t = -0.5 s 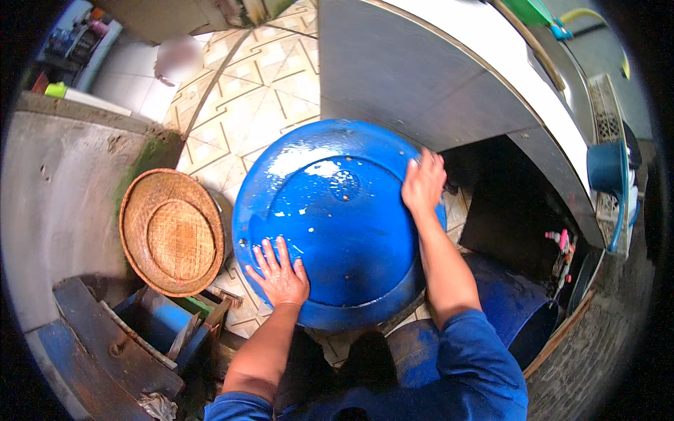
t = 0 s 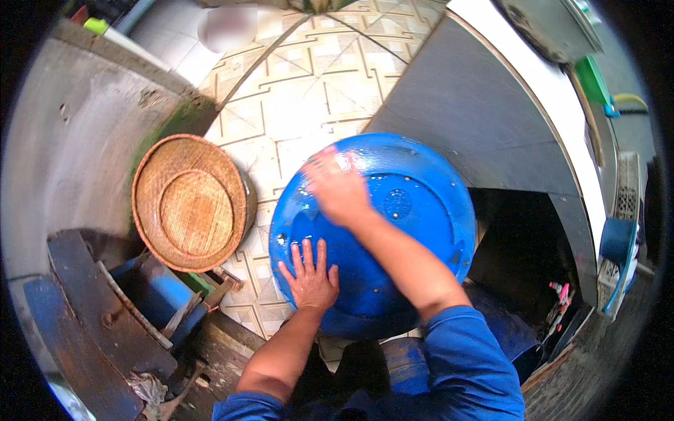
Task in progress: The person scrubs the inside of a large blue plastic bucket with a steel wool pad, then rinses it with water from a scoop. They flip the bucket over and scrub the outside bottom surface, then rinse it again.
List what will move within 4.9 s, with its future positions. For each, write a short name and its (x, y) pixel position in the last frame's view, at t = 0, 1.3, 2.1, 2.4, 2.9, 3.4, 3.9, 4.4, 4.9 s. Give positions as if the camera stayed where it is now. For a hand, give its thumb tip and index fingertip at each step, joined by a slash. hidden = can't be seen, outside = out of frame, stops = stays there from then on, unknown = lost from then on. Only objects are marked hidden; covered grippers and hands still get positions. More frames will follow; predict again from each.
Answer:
large blue plastic bucket: (372, 234) (350, 248) (358, 250) (368, 244) (373, 242) stops
steel wool pad: hidden hidden (308, 244) (353, 309) (337, 286) (371, 291) (386, 258) (402, 219) (417, 177)
left hand: (334, 268)/(320, 241) (344, 282)/(337, 265) (278, 269)/(267, 247) (283, 258)/(269, 240) (278, 259)/(262, 241) stops
right hand: (313, 187)/(310, 167) (285, 202)/(284, 185) (308, 266)/(304, 247) (353, 322)/(351, 306) (339, 299)/(342, 276) (368, 307)/(372, 285) (348, 238)/(348, 214) (359, 202)/(360, 183) (409, 182)/(414, 178)

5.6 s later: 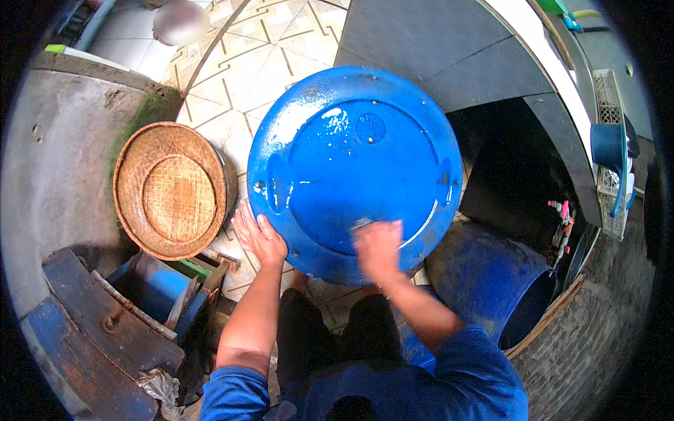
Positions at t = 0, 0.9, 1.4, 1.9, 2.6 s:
large blue plastic bucket: (354, 176) (356, 180) (337, 174) (318, 165) hidden
steel wool pad: (363, 228) (369, 265) (435, 185) (384, 225) (400, 242)
left hand: (261, 215)/(242, 201) (255, 217)/(238, 201) (252, 245)/(233, 232) (322, 268)/(320, 272) unknown
right hand: (357, 243)/(358, 233) (365, 277)/(369, 272) (428, 189)/(438, 180) (376, 233)/(384, 218) (393, 238)/(405, 228)

